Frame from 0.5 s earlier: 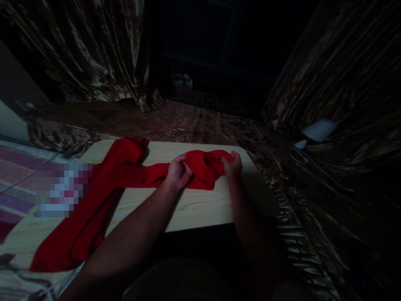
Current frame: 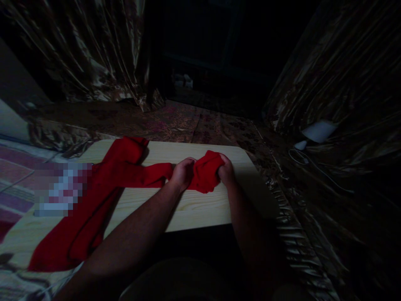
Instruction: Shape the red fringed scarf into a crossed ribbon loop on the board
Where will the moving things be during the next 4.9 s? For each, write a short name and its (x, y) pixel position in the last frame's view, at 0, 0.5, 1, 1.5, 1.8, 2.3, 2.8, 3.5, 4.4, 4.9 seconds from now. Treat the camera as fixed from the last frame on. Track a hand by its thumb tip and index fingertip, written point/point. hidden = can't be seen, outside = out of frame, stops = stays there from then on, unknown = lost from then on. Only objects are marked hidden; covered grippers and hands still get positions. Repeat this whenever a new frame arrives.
red scarf: (199, 174) (202, 179) (202, 179) (202, 174) (203, 175) (196, 180) (184, 179) (183, 177) stops
left hand: (193, 163)/(194, 162) (195, 162)/(194, 162) (196, 162)/(194, 162) (195, 162)/(194, 162) (196, 162)/(195, 162) (197, 162)/(196, 161) (168, 179)/(163, 160) (167, 183)/(166, 165) (172, 184)/(169, 166) (171, 185)/(169, 167)
right hand: (213, 158)/(211, 153) (259, 148)/(258, 141) (230, 176)/(227, 171) (245, 152)/(253, 136) (232, 158)/(235, 158) (201, 167)/(199, 169) (199, 174)/(199, 171) (208, 177)/(208, 175) (217, 173)/(211, 172) (233, 170)/(227, 169)

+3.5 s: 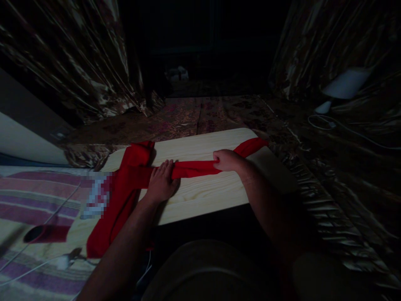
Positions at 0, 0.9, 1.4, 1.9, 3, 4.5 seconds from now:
right hand: (216, 165)/(215, 163) (224, 159)/(218, 159) (240, 153)/(235, 153) (253, 146)/(252, 147) (255, 126)/(258, 130) (279, 140)/(275, 137)

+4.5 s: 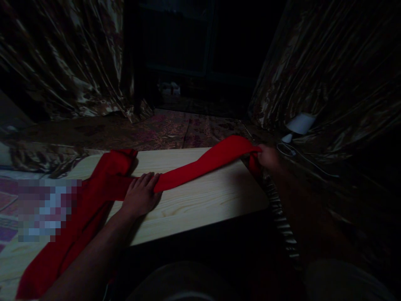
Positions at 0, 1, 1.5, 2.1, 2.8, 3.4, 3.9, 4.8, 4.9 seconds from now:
right hand: (256, 161)/(252, 158) (267, 163)/(265, 164) unknown

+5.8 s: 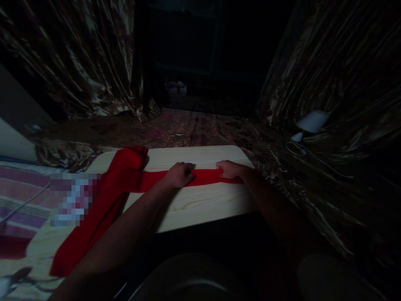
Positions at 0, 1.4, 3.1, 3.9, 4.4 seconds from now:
red scarf: (197, 177) (194, 179) (199, 176) (203, 169) (201, 163)
left hand: (193, 175)/(192, 166) (189, 177)/(190, 176) (192, 174)/(192, 170) (204, 180)/(196, 166) (205, 182)/(193, 163)
right hand: (221, 178)/(217, 174) (210, 175)/(203, 175) (249, 167)/(253, 168) (256, 136)/(258, 136) unknown

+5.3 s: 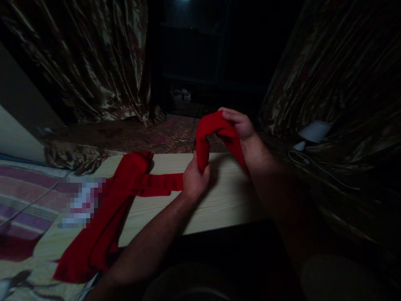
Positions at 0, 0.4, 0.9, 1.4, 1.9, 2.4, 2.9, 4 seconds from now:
red scarf: (202, 150) (185, 153) (164, 162) (166, 180) (178, 180) (182, 182) stops
left hand: (208, 165)/(196, 151) (188, 160)/(184, 156) (143, 175)/(143, 159) (140, 182)/(141, 165) (170, 176)/(170, 169) stops
right hand: (219, 111)/(221, 116) (192, 113)/(195, 119) (187, 153)/(189, 151) (187, 176)/(188, 174) (194, 180)/(192, 179) (226, 182)/(225, 181) (242, 187)/(245, 186) (246, 176)/(247, 176)

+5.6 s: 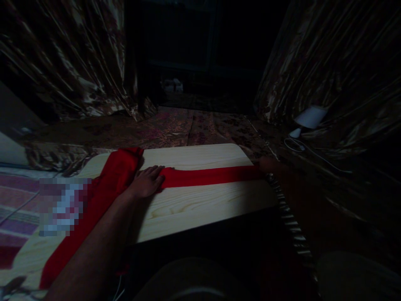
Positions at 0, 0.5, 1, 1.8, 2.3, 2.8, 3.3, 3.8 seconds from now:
red scarf: (179, 178) (178, 177) (179, 179) (177, 175) (186, 174) (190, 175) (179, 163) (176, 162)
left hand: (163, 175)/(163, 166) (163, 174)/(163, 166) (165, 175)/(163, 166) (166, 175)/(164, 166) (179, 173)/(175, 165) (182, 170)/(181, 163) (185, 171)/(172, 151) (164, 168)/(160, 152)

